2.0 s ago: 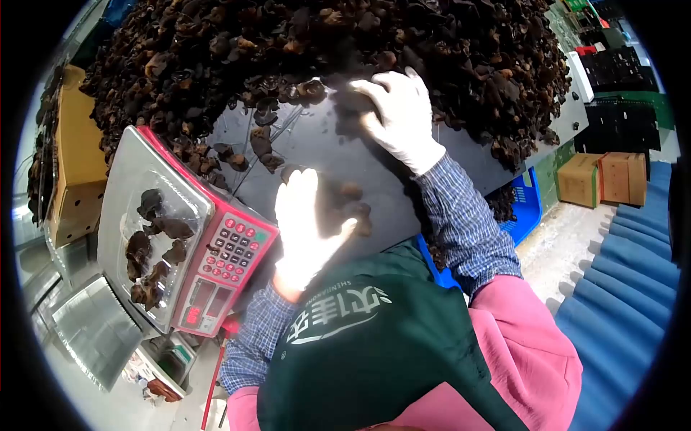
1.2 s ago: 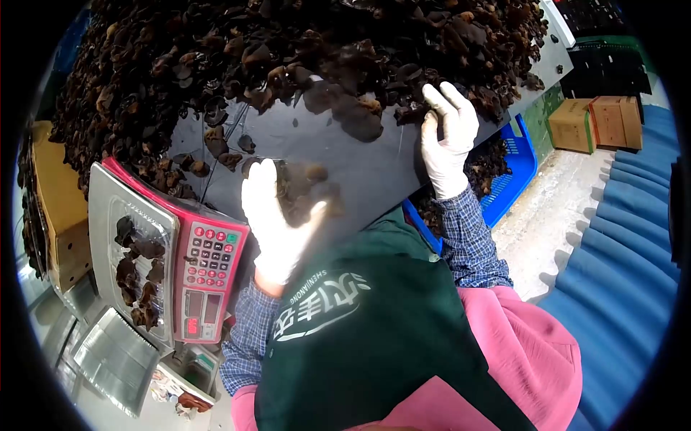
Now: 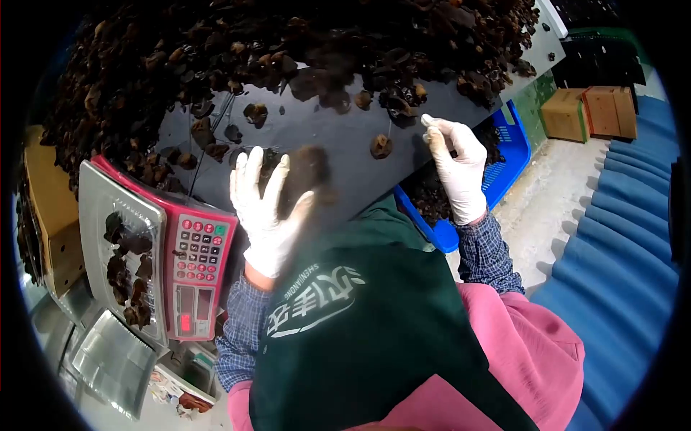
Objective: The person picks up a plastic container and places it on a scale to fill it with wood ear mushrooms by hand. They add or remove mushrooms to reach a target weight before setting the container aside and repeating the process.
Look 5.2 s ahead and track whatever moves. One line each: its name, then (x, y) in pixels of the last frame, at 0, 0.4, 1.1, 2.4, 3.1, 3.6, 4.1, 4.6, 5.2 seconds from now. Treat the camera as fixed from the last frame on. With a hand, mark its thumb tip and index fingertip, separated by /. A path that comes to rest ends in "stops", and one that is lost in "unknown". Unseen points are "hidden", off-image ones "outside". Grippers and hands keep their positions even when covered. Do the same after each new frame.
handful of wood ear mushrooms: (297, 178) (297, 178) (297, 178) (305, 177) (297, 163) (292, 156) (144, 248) (150, 234) (150, 234)
left hand: (304, 193)/(284, 159) (307, 195)/(280, 156) (318, 184)/(279, 154) (317, 197)/(255, 151) (296, 191)/(262, 141) (253, 207)/(197, 167) (144, 293)/(100, 286) (150, 310)/(95, 309) (115, 320)/(97, 311)
right hand: (426, 131)/(428, 120) (416, 110)/(417, 105) (402, 88)/(416, 60) (392, 142)/(390, 117) (310, 181)/(277, 139) (248, 189)/(190, 185) (129, 269)/(94, 279) (148, 227)/(108, 199) (213, 190)/(191, 176)

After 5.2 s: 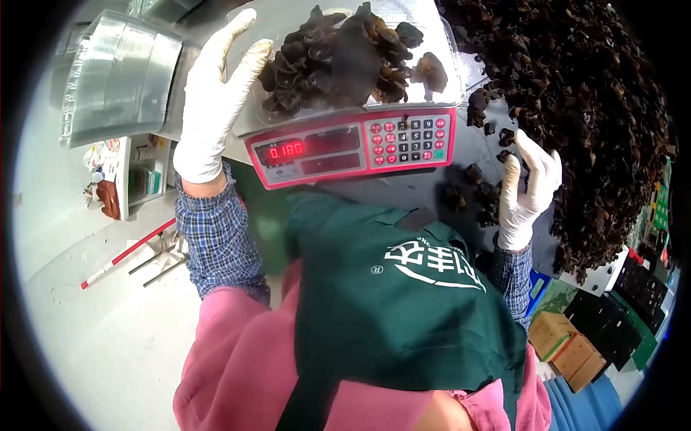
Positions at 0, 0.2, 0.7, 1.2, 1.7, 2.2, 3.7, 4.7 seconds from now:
left hand: (262, 49)/(250, 18) (267, 54)/(248, 22) (259, 58)/(244, 28) (270, 40)/(263, 11) (323, 67)/(314, 27) (308, 56)/(298, 27) (392, 54)/(409, 20) (232, 91)/(222, 57)
right hand: (509, 155)/(518, 137) (401, 136)/(406, 102) (542, 133)/(534, 118) (561, 258)/(568, 250) (358, 54)/outside (393, 73)/(389, 38) (453, 205)/(455, 186) (451, 35)/(453, 18)

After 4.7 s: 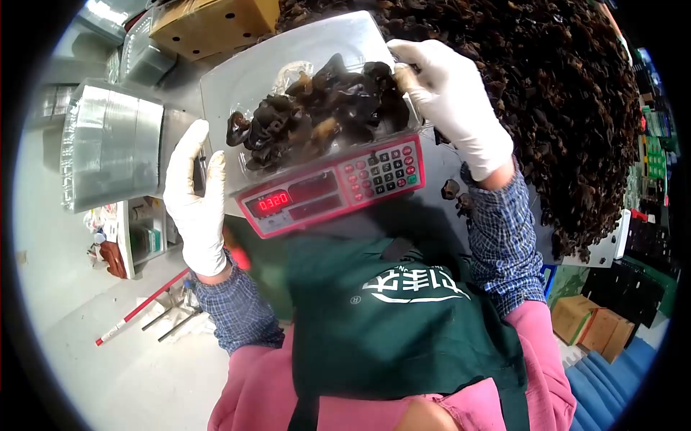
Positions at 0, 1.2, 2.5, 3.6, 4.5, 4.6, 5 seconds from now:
clear plastic tray: (318, 116) (284, 79) (291, 75) stops
clear plastic tray: hidden hidden hidden (467, 190) (459, 220) (458, 219) (472, 220)
left hand: (216, 156)/(202, 127) (197, 167)/(186, 160) (65, 177)/(63, 177) (420, 223)/(437, 222) (422, 233)/(438, 228) (420, 234)/(436, 229) (438, 235)/(454, 227)
right hand: (395, 69)/(395, 51) (376, 90)/(381, 68) (528, 211)/(534, 199) (504, 200)/(512, 195) (505, 189)/(536, 167) (500, 177)/(527, 156) (529, 197)/(535, 187)

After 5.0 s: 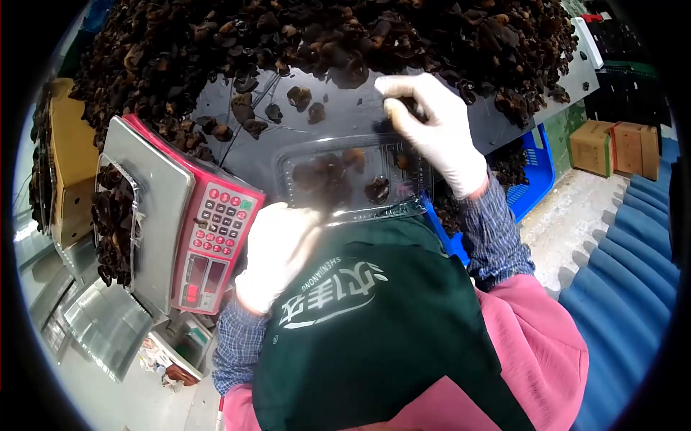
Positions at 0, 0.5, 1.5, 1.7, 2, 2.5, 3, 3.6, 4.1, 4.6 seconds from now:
clear plastic tray: (351, 179) (355, 178) (371, 175) (371, 175) (365, 174) (363, 178) (363, 178) (367, 178) (357, 177) (355, 179)
small bunch of wood ear mushrooms: hidden hidden (446, 102) (444, 102) (391, 154) (376, 167) (376, 167) hidden hidden hidden
left hand: (314, 231)/(317, 217) (332, 206)/(337, 187) (339, 114)/(347, 96) (343, 158)/(355, 141) (342, 186)/(348, 162) (334, 184)/(338, 160) (328, 185)/(330, 160) (326, 182)/(328, 162) (315, 162)/(316, 146) (320, 101)/(313, 93)
right hand: (390, 106)/(385, 88) (381, 68)/(396, 17) (459, 86)/(447, 78) (460, 88)/(449, 76) (396, 132)/(387, 120) (409, 148)/(403, 115) (475, 125)/(467, 115) (406, 117)/(404, 97) (423, 170)/(408, 143) (353, 80)/(365, 70)

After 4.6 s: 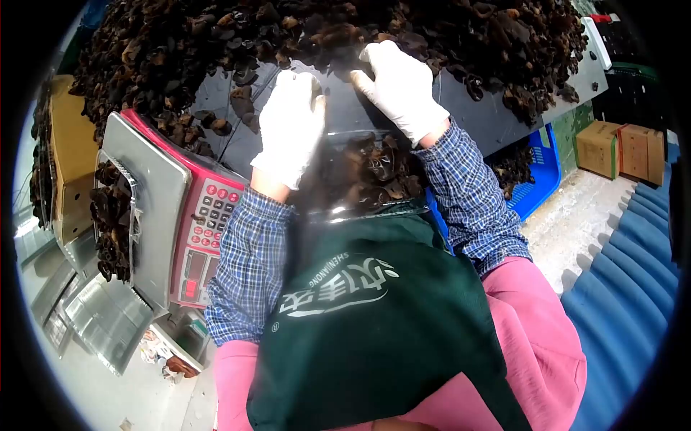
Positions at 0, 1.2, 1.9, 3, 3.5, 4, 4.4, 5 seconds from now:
clear plastic tray: (356, 176) (343, 180) (345, 174) (348, 179) (357, 175) stops
left hand: (321, 95)/(314, 86) (317, 212)/(306, 175) (301, 214)/(298, 205) (292, 226)/(291, 214) (302, 227)/(300, 214) (303, 224)/(303, 209) stops
right hand: (356, 73)/(368, 63) (246, 95)/(231, 92) (262, 128)/(252, 104) (311, 171)/(292, 161) (322, 38)/(311, 0) (442, 89)/(434, 59) (481, 79)/(481, 58) (414, 65)/(407, 52)

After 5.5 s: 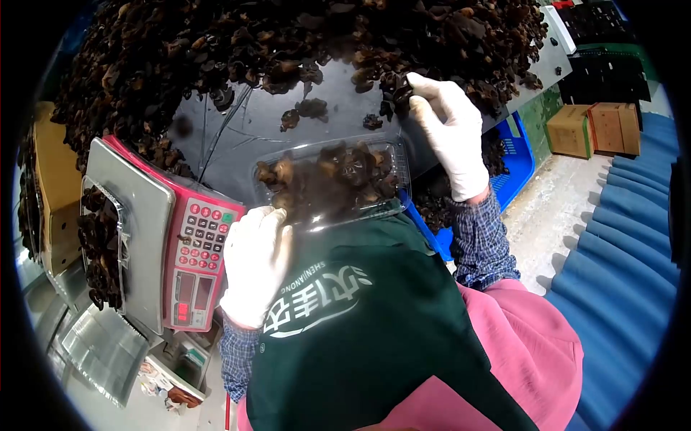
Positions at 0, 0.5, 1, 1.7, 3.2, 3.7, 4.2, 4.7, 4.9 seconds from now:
left hand: (284, 229)/(281, 214) (289, 232)/(286, 218) (280, 232)/(277, 219) (250, 228)/(249, 218) (312, 227)/(274, 165) (277, 249)/(273, 249) (281, 242)/(270, 256) (281, 238)/(277, 249) (284, 238)/(281, 249)
right hand: (410, 104)/(412, 86) (430, 85)/(432, 75) (402, 82)/(398, 76) (358, 139)/(354, 120) (436, 122)/(436, 105) (414, 131)/(413, 116) (415, 149)/(414, 127) (399, 159)/(401, 153) (407, 155)/(409, 149)

